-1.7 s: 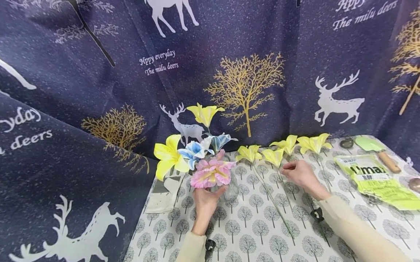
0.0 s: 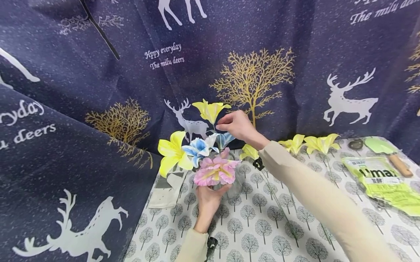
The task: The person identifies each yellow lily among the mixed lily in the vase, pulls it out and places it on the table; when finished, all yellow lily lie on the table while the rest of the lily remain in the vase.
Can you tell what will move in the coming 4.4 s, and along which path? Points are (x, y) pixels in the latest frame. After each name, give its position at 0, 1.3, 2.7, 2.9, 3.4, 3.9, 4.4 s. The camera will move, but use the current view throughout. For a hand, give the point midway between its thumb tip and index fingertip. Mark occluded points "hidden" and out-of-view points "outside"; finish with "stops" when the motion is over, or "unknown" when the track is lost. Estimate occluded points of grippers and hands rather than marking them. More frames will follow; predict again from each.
yellow lily: (211, 112) (229, 86) (383, 41) (367, 80) (330, 145) (318, 161) (316, 164)

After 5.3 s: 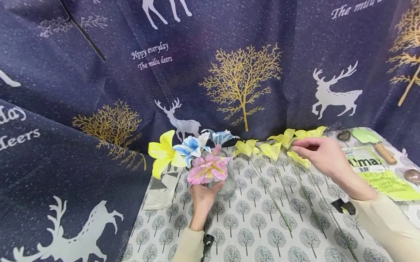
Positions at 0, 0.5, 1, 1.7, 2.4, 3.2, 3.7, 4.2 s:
yellow lily: (165, 154) (165, 154) (165, 154) (163, 149) (163, 146) (204, 101) (244, 76) (313, 51)
left hand: (214, 171) (214, 176) (213, 180) (213, 176) stops
right hand: (292, 147) (224, 146) (178, 176) (185, 154) (190, 153) (207, 131) (230, 112) (271, 93)

